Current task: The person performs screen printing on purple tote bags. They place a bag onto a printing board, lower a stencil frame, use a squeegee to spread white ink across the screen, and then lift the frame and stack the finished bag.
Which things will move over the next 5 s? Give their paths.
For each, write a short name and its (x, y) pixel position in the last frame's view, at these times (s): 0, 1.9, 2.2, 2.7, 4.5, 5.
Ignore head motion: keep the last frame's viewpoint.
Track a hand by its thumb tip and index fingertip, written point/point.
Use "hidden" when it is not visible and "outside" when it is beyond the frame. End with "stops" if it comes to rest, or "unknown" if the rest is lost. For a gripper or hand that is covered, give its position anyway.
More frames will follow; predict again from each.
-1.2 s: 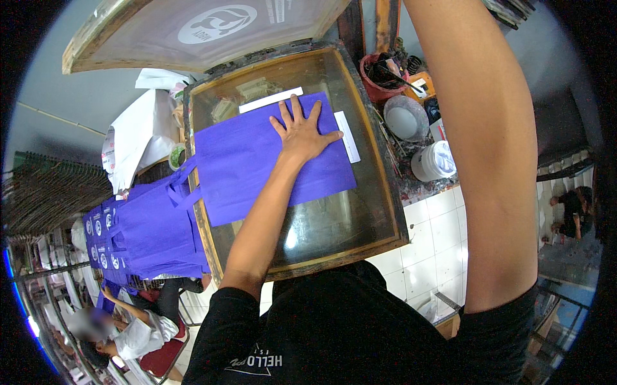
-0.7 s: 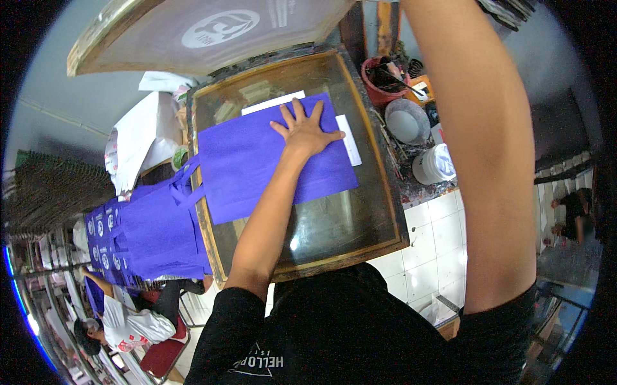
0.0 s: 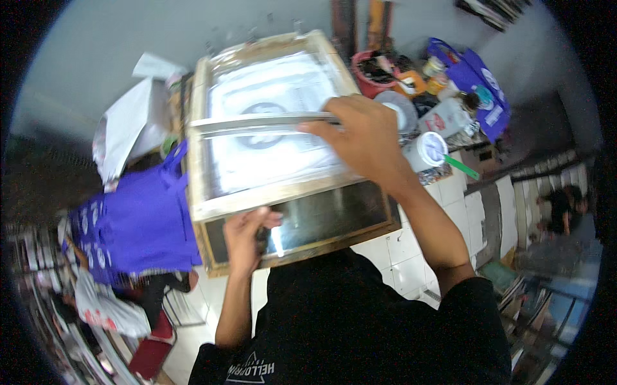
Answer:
metal squeegee: (265, 122) (264, 111) (269, 140) (280, 186) hidden hidden
purple tote bag: (178, 164) (178, 164) (178, 164) (178, 164) (130, 231) (133, 234)
left hand: (264, 206)/(271, 206) (244, 118)/(238, 113) (249, 148)/(242, 142) (259, 212)/(237, 180) (99, 237)/(78, 240) (182, 223)/(176, 221)
right hand: (304, 128)/(330, 122) (280, 114)/(303, 100) (287, 144)/(313, 130) (308, 185)/(320, 172) unknown

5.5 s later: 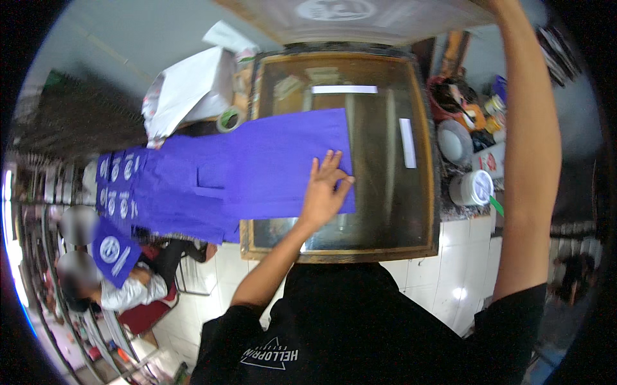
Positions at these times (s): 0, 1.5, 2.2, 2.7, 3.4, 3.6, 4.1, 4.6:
wooden screen printing frame: (352, 12) (347, 20) (352, 127) (351, 126) (347, 127) (347, 127) (347, 127) (354, 122)
metal squeegee: hidden hidden (339, 180) (343, 84) (341, 86) (341, 105) (340, 184) (341, 181)
purple tote bag: (287, 166) (322, 145) (262, 141) stops
left hand: (350, 182)/(346, 178) (396, 115)/(370, 82) (334, 215)/(337, 220) (326, 219)/(334, 216) (318, 88)/(313, 81) (317, 106)/(312, 99) (313, 184)/(312, 177) (296, 208)/(243, 172)
right hand: outside outside (364, 185)/(384, 177) (352, 90)/(367, 79) (350, 94)/(372, 86) (352, 111)/(373, 103) (356, 189)/(379, 180) (381, 192)/(391, 180)

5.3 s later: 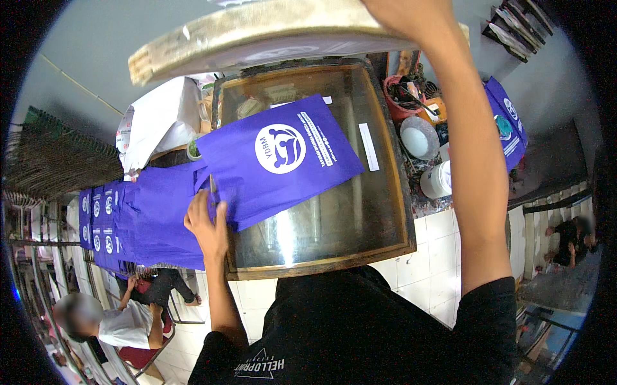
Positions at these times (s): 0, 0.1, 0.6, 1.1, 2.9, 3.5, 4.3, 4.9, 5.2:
wooden screen printing frame: (289, 40) (289, 32) (295, 28) (301, 25) (276, 24) (302, 134) (308, 140) stops
metal squeegee: hidden hidden hidden hidden hidden (299, 141) (295, 101) (288, 98) (294, 119)
purple tote bag: (278, 159) (277, 158) (168, 209) (154, 217) hidden hidden hidden hidden hidden
purple tote bag: hidden hidden (199, 257) (200, 193) (295, 158) (216, 164) stops
left hand: (233, 206)/(209, 194) (223, 187)/(205, 187) (126, 231)/(124, 236) (217, 227)/(209, 213) (363, 139)/(338, 110) (282, 208)/(295, 214) (293, 234)/(303, 231) (269, 105)/(263, 91) (274, 126)/(267, 119)

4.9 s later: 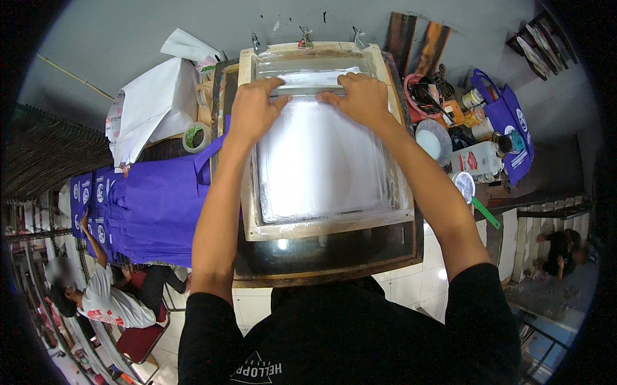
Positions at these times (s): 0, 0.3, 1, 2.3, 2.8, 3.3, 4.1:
wooden screen printing frame: (322, 141) (322, 141) (322, 141) (328, 7) (325, 5) (323, 3) (312, 6)
metal squeegee: (308, 90) (314, 116) (319, 207) hidden hidden hidden hidden
purple tote bag: (210, 154) (210, 154) (210, 154) (245, 165) (142, 218) hidden hidden
purple tote bag: hidden hidden hidden hidden (199, 190) (167, 205) (290, 174)
left hand: (287, 97)/(281, 80) (291, 122)/(283, 113) (294, 233)/(276, 199) (184, 198)/(185, 202) (189, 214)/(178, 206) (187, 215)/(188, 213) (362, 162)/(352, 127)
right hand: (319, 100)/(345, 87) (326, 125)/(351, 113) (344, 213)/(359, 204) outside unknown

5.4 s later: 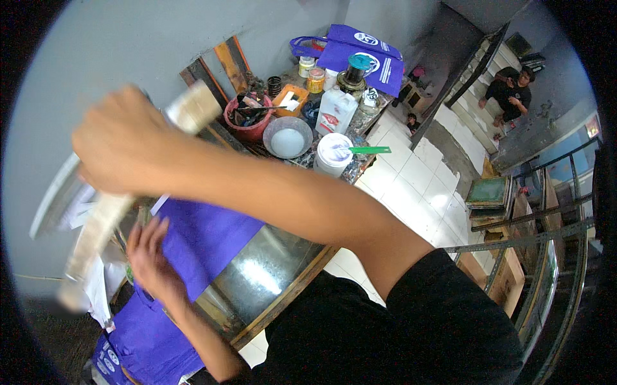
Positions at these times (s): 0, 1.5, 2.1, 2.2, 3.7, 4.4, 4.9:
wooden screen printing frame: (130, 183) (188, 212) (186, 214) (186, 214) (113, 229) (85, 167) (85, 164)
metal squeegee: (60, 188) (151, 187) (153, 195) (154, 196) (86, 202) hidden hidden
purple tote bag: (202, 241) (202, 241) (202, 241) (202, 241) (177, 253) (174, 278) (142, 348)
left hand: (140, 250)/(138, 224) (223, 295)/(231, 286) (141, 213)/(134, 206) (144, 215)/(138, 209) (172, 282)/(166, 275) (143, 316)/(147, 323) (159, 319)/(150, 319)
right hand: (94, 178)/(107, 155) (161, 178)/(165, 162) (164, 194)/(172, 173) (166, 195)/(174, 174) (110, 190)/(115, 167) (56, 92)/(68, 68) unknown

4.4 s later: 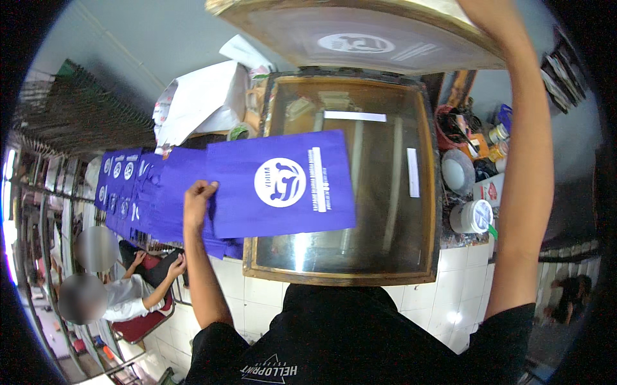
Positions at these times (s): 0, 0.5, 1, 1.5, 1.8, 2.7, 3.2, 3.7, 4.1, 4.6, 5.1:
wooden screen printing frame: (362, 38) (361, 37) (361, 36) (360, 35) (361, 36) (366, 37) (367, 147) (354, 155) stops
metal squeegee: hidden hidden hidden hidden hidden hidden (367, 126) (341, 201) (346, 107) (348, 109) (346, 150)
purple tote bag: (280, 185) (180, 203) hidden hidden hidden hidden hidden hidden hidden hidden hidden
purple tote bag: hidden (239, 179) (199, 190) (322, 188) (327, 182) (336, 168) (277, 149) stops
left hand: (215, 184)/(212, 192) (224, 199)/(215, 191) (226, 189)/(226, 191) (387, 209)/(378, 183) (394, 172)/(383, 141) (405, 158)/(388, 127) (327, 203)/(341, 199) (332, 239)/(336, 246) (323, 244)/(335, 245) (333, 150)/(332, 132) (326, 152)/(323, 144)

